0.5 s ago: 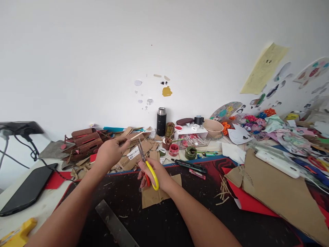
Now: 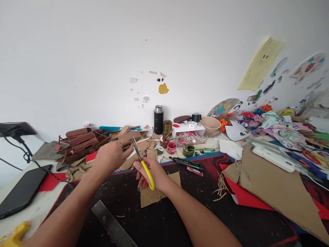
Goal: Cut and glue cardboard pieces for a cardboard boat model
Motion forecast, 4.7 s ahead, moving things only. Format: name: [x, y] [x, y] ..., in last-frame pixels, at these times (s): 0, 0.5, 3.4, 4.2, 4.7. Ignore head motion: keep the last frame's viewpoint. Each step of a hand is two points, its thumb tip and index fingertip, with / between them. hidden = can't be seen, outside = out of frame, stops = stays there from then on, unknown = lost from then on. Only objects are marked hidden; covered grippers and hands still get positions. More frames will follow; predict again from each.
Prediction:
left hand: [133, 145]/[131, 145] [134, 148]/[132, 152] [132, 148]/[133, 149] [133, 151]/[130, 157] [130, 148]/[131, 149]
right hand: [130, 163]/[132, 167] [129, 163]/[130, 165] [141, 166]/[137, 166] [139, 169]/[135, 168] [133, 165]/[137, 165]

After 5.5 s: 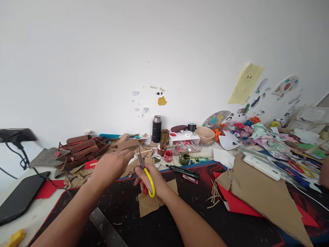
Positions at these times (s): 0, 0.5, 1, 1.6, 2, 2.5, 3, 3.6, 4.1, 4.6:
left hand: [125, 159]/[129, 160] [133, 157]/[132, 161] [134, 156]/[131, 160] [127, 157]/[134, 155] [126, 159]/[134, 156] [133, 157]/[133, 159] [134, 160]/[125, 170] [132, 155]/[134, 155] [126, 158]/[132, 156] [132, 156]/[132, 159]

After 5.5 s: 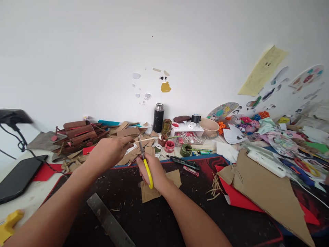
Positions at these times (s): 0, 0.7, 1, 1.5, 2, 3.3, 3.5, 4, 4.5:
scissors with red and yellow handles: [145, 161] [145, 161] [145, 162] [142, 164] [141, 165] [144, 162] [142, 166] [123, 182] [116, 193]
thin wooden stick: [145, 140] [143, 141] [144, 141] [140, 143] [139, 143] [141, 139] [118, 120] [103, 109] [132, 137]
left hand: [129, 144]/[131, 142] [126, 144]/[130, 147] [128, 144]/[130, 146] [130, 145]/[130, 147] [130, 148]/[124, 154] [133, 142]/[128, 152] [119, 128]/[117, 137] [97, 119]/[97, 129] [121, 139]/[127, 138]
right hand: [137, 158]/[137, 163] [132, 159]/[136, 163] [131, 160]/[135, 165] [130, 165]/[134, 164] [130, 167]/[133, 165] [136, 161]/[137, 164] [133, 164]/[134, 166] [112, 185]/[122, 177] [112, 195]/[119, 181]

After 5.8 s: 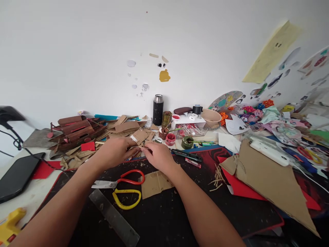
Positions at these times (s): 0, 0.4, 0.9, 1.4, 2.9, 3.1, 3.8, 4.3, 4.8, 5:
thin wooden stick: [139, 147] [140, 146] [140, 147] [132, 138] [139, 151] [139, 149] [139, 145] [138, 141] stops
short wooden stick piece: hidden hidden hidden [144, 149] [147, 169] stops
left hand: [138, 149]/[137, 150] [139, 148]/[136, 149] [140, 148]/[133, 151] [135, 139]/[134, 139] [142, 151]/[143, 153] [142, 150]/[141, 152] [136, 144]/[134, 147] [134, 141]/[130, 144] [138, 142]/[137, 145] [138, 143]/[138, 145]
right hand: [141, 148]/[143, 152] [143, 148]/[144, 152] [144, 149]/[146, 153] [141, 149]/[141, 153] [141, 150]/[145, 154] [142, 147]/[146, 153] [146, 140]/[152, 151] [149, 137]/[149, 144] [147, 140]/[147, 147] [148, 140]/[147, 147]

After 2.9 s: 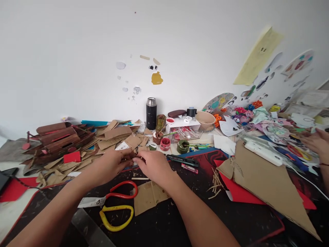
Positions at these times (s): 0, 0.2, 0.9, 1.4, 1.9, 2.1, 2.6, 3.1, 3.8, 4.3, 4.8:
thin wooden stick: [131, 159] [131, 158] [130, 153] [129, 149] [128, 150] [129, 150] [131, 147] [132, 147] [132, 149] [129, 148] [121, 142]
left hand: [134, 160]/[136, 161] [134, 158]/[133, 160] [127, 153]/[125, 156] [124, 149]/[120, 153] [129, 151]/[129, 153] [129, 151]/[130, 154] [127, 149]/[127, 152] [126, 150]/[126, 150] [127, 152]/[126, 151] [123, 150]/[122, 147] [116, 144]/[115, 144]
right hand: [134, 159]/[138, 162] [134, 155]/[139, 161] [138, 148]/[146, 159] [141, 144]/[142, 151] [139, 147]/[140, 155] [140, 147]/[140, 155] [142, 144]/[142, 153] [140, 146]/[140, 152] stops

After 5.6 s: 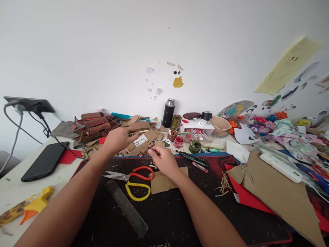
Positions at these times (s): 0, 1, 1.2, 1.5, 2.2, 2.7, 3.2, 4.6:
scissors with red and yellow handles: [132, 180] [130, 182] [130, 181] [130, 179] [145, 141] [150, 149] [147, 150] hidden
thin wooden stick: [141, 132] [148, 136] [149, 137] [147, 131] [135, 126] [152, 133] [138, 124] [146, 134]
left hand: [137, 134]/[135, 133] [143, 138]/[141, 137] [144, 139]/[143, 138] [141, 134]/[143, 133] [134, 127]/[135, 132] [150, 135]/[144, 143] [136, 127]/[134, 132] [142, 137]/[138, 138]
right hand: [149, 150]/[148, 155] [134, 189]/[134, 176] [134, 188]/[134, 176] [131, 187]/[130, 178] [147, 137]/[144, 144] [148, 142]/[143, 150] [147, 145]/[139, 148] unknown

